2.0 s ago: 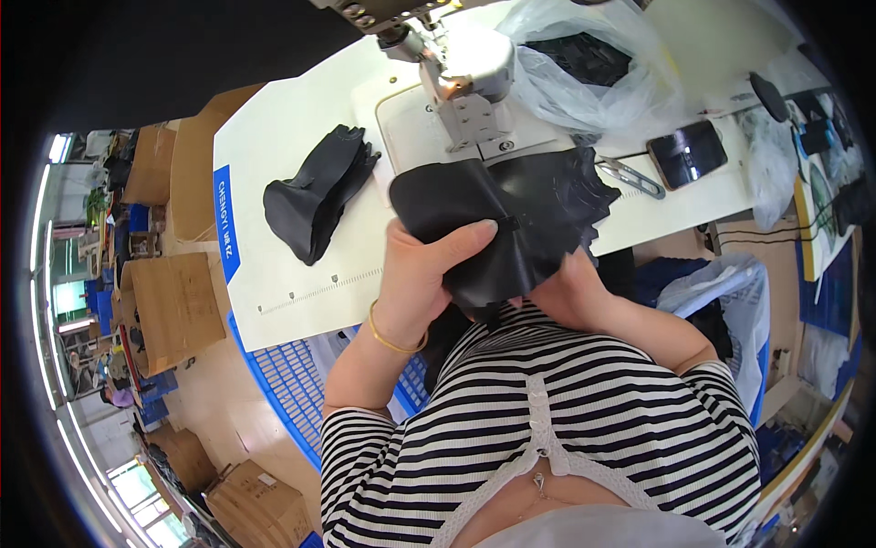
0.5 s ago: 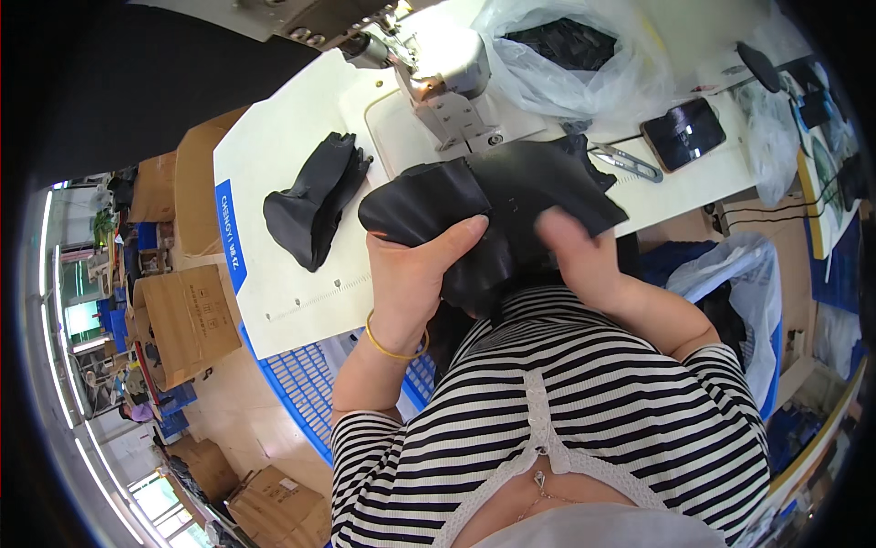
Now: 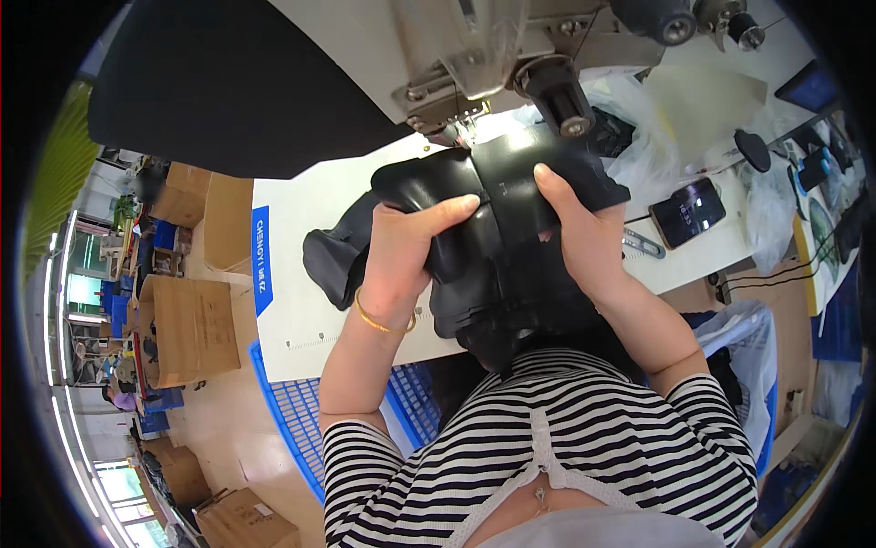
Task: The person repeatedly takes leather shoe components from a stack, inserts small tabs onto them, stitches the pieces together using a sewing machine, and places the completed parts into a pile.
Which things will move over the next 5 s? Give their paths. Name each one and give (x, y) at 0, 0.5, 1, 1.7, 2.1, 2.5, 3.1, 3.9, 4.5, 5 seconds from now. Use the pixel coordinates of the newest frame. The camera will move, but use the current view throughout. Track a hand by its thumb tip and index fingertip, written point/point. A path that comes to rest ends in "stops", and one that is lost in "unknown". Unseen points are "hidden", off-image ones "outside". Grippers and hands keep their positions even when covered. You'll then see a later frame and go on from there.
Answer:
black leather shoe piece: (495, 199) (487, 156) (487, 159) (480, 161) (495, 186) (505, 230) stops
small black tab: (483, 201) (470, 151) (469, 152) (473, 174) (475, 187) (490, 238) (502, 244) stops
left hand: (475, 202)/(464, 173) (461, 150)/(455, 142) (458, 151)/(453, 145) (440, 150)/(448, 139) (451, 199)/(456, 179) (478, 240)/(477, 207) (497, 252)/(480, 215) (487, 253)/(478, 221) (481, 251)/(477, 221) (490, 254)/(480, 220)
right hand: (547, 169)/(542, 169) (528, 126)/(525, 117) (530, 123)/(527, 116) (522, 115)/(525, 114) (544, 158)/(540, 150) (537, 230)/(537, 203) (540, 234)/(537, 216) (521, 255)/(517, 238) (521, 253)/(517, 230) (521, 247)/(517, 227)

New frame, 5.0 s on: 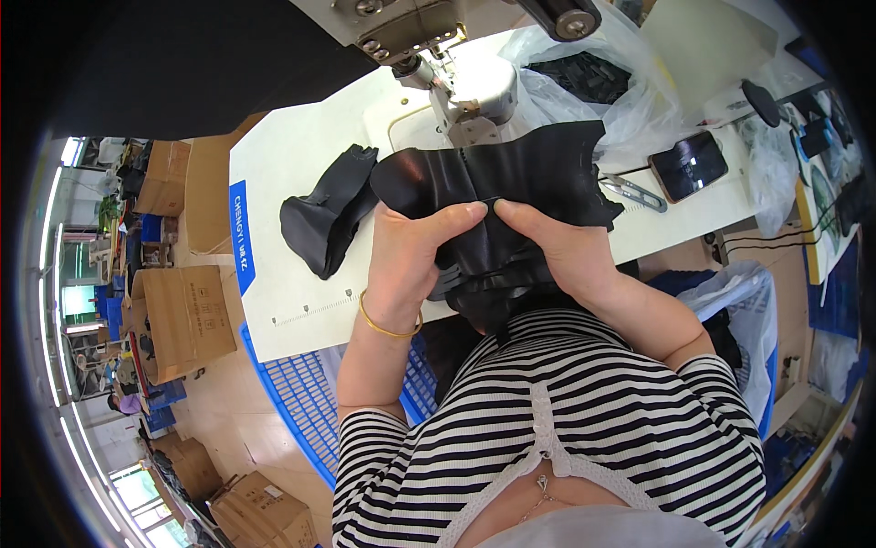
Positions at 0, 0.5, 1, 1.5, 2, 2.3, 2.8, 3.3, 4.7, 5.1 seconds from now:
black leather shoe piece: (495, 185) (473, 116) (474, 100) (473, 100) (472, 103) (472, 100) (466, 100) (352, 135) (331, 208) (331, 208)
small black tab: (490, 204) (453, 121) (448, 96) (447, 96) (446, 97) hidden hidden hidden (311, 211) (311, 211)
left hand: (477, 210)/(463, 173) (435, 122)/(435, 107) (428, 95)/(432, 87) (430, 94)/(433, 89) (429, 95)/(433, 89) (427, 93)/(432, 89) (413, 101)/(423, 89) (347, 144)/(345, 133) (448, 213)/(423, 185) (449, 214)/(454, 212)
right hand: (512, 201)/(506, 179) (533, 96)/(520, 85) (525, 65)/(518, 66) (520, 65)/(519, 69) (522, 67)/(514, 66) (523, 62)/(514, 61) (522, 59)/(516, 61) (571, 53)/(550, 61) (524, 222)/(516, 224) (500, 230)/(498, 235)

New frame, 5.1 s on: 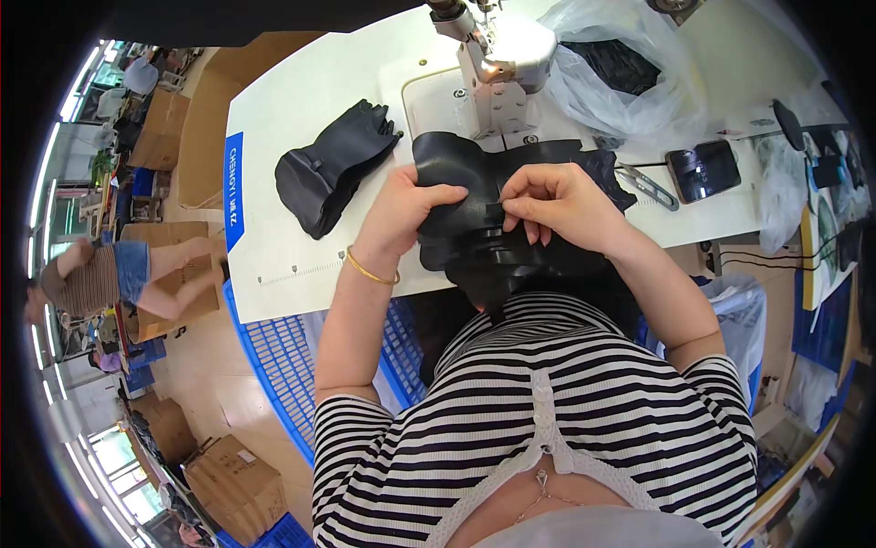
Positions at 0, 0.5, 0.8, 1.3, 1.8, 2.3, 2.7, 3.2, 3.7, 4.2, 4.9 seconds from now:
black leather shoe piece: (498, 189) (501, 191) (489, 204) (523, 210) (528, 207) (529, 205) (531, 207) (532, 204) (531, 168) (506, 82) (498, 72)
small black tab: (494, 212) (498, 193) (496, 188) (529, 210) (539, 210) (535, 209) (538, 209) (538, 207) (519, 170) (487, 77) (478, 54)
left hand: (460, 178)/(464, 178) (492, 194)/(489, 192) (487, 188)/(487, 172) (518, 208)/(503, 182) (526, 213)/(511, 182) (528, 217)/(514, 184) (530, 217)/(514, 182) (530, 211)/(513, 176) (513, 175)/(493, 141) (474, 79)/(463, 58) (465, 53)/(460, 43)
right hand: (512, 201)/(510, 207) (509, 186)/(512, 192) (529, 265)/(519, 259) (544, 227)/(542, 188) (552, 221)/(555, 191) (552, 222)/(552, 195) (549, 225)/(554, 193) (552, 222)/(555, 191) (592, 169)/(590, 147) (562, 60)/(558, 58) (552, 39)/(547, 27)

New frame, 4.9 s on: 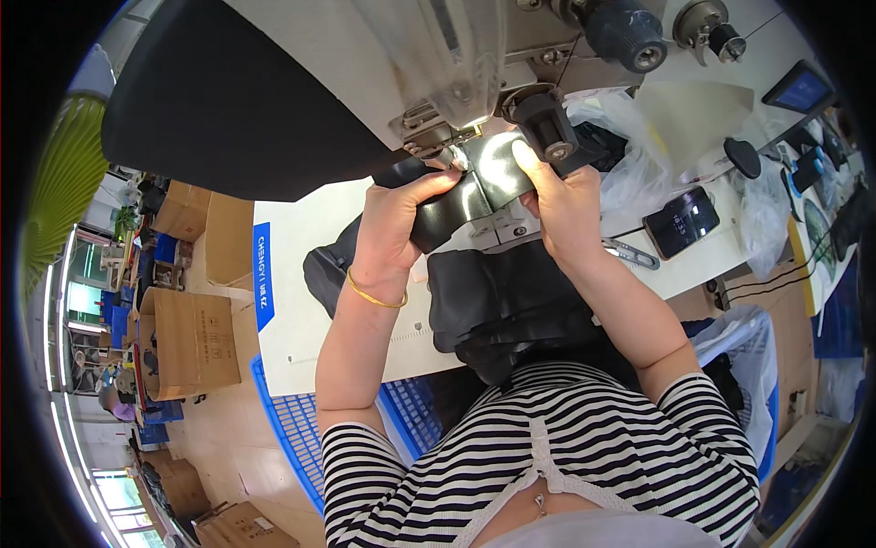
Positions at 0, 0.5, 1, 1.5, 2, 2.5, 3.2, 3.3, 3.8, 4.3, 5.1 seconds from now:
black leather shoe piece: (482, 181) (480, 179) (478, 180) (496, 231) (506, 260) (503, 264) (506, 269) (506, 268) (484, 244) (484, 179) (484, 179)
small black tab: (463, 171) (469, 192) (476, 213) (482, 234) (503, 262) (504, 267) (507, 274) (507, 275) (476, 244) (465, 171) (463, 173)
left hand: (452, 173)/(448, 163) (446, 169)/(446, 163) (427, 175)/(435, 167) (461, 245)/(461, 211) (492, 269)/(480, 233) (495, 270)/(479, 235) (498, 282)/(480, 245) (497, 285)/(477, 247) (467, 246)/(456, 209) (451, 171)/(448, 157) (450, 172)/(448, 159)
right hand: (519, 149)/(514, 138) (519, 146)/(511, 164) (514, 144)/(514, 148) (526, 223)/(528, 204) (519, 268)/(514, 241) (517, 274)/(514, 248) (519, 274)/(518, 256) (520, 275)/(518, 256) (543, 213)/(535, 213) (528, 139)/(521, 141) (527, 141)/(519, 144)

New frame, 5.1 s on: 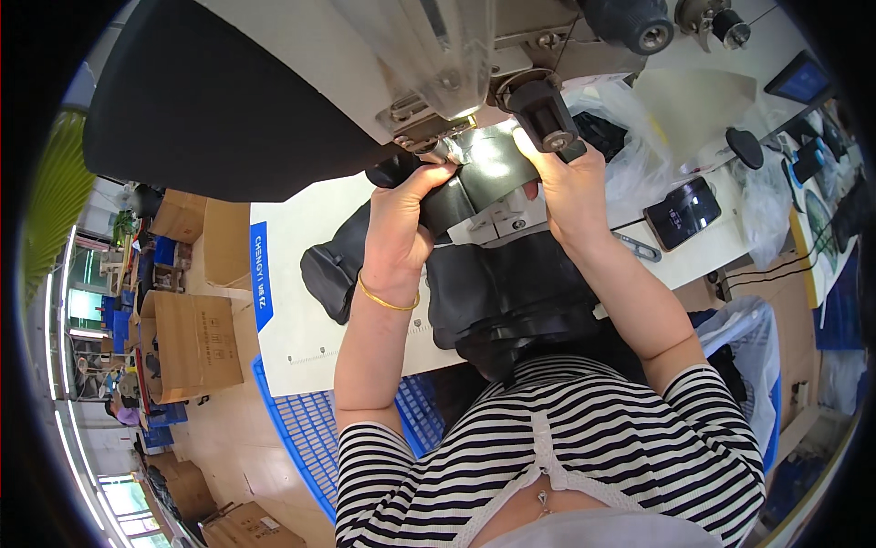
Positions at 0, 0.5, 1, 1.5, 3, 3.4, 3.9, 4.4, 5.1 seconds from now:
black leather shoe piece: (479, 171) (477, 169) (477, 171) (349, 232) (345, 259) stops
black leather shoe piece: (502, 279) (502, 279) (502, 279) (502, 279) (492, 286) (482, 297) (518, 293) (530, 291) (532, 289)
small black tab: hidden hidden hidden hidden (492, 288) (496, 286) (518, 300) (525, 297) (525, 295)
left hand: (445, 165)/(442, 152) (440, 161)/(439, 150) (380, 160)/(407, 153) (311, 227)/(302, 223) (485, 287)/(483, 282) (486, 285)/(478, 265) (512, 306)/(493, 271) (518, 302)/(501, 274) (513, 297)/(503, 272)
right hand: (524, 132)/(515, 135) (518, 133)/(512, 138) (524, 135)/(521, 138) (578, 135)/(579, 131) (499, 281)/(499, 281) (513, 364)/(507, 366) (530, 304)/(528, 278) (534, 306)/(534, 290) (536, 304)/(536, 288)

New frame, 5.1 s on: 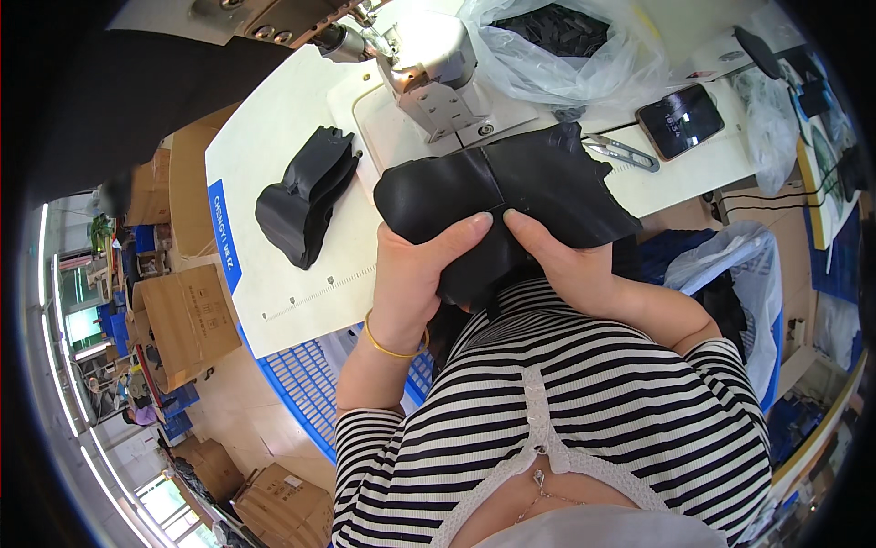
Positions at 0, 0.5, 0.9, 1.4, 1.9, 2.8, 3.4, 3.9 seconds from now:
black leather shoe piece: (500, 203) (494, 200) (458, 133) (430, 73) (426, 70) (423, 74) (458, 137) (467, 153)
small black tab: (497, 211) (486, 206) (434, 141) (401, 65) (397, 63) (416, 115) (430, 157) (457, 163)
left hand: (481, 215)/(467, 185) (478, 211)/(454, 177) (425, 147)/(411, 118) (382, 73)/(383, 63) (379, 67)/(382, 59) (340, 70)/(364, 59) (403, 162)/(403, 119) (442, 173)/(421, 127)
right hand: (513, 221)/(511, 202) (531, 203)/(527, 172) (517, 106)/(513, 98) (472, 25)/(466, 27) (472, 18)/(463, 26) (470, 12)/(461, 24) (482, 140)/(477, 109) (482, 162)/(475, 130)

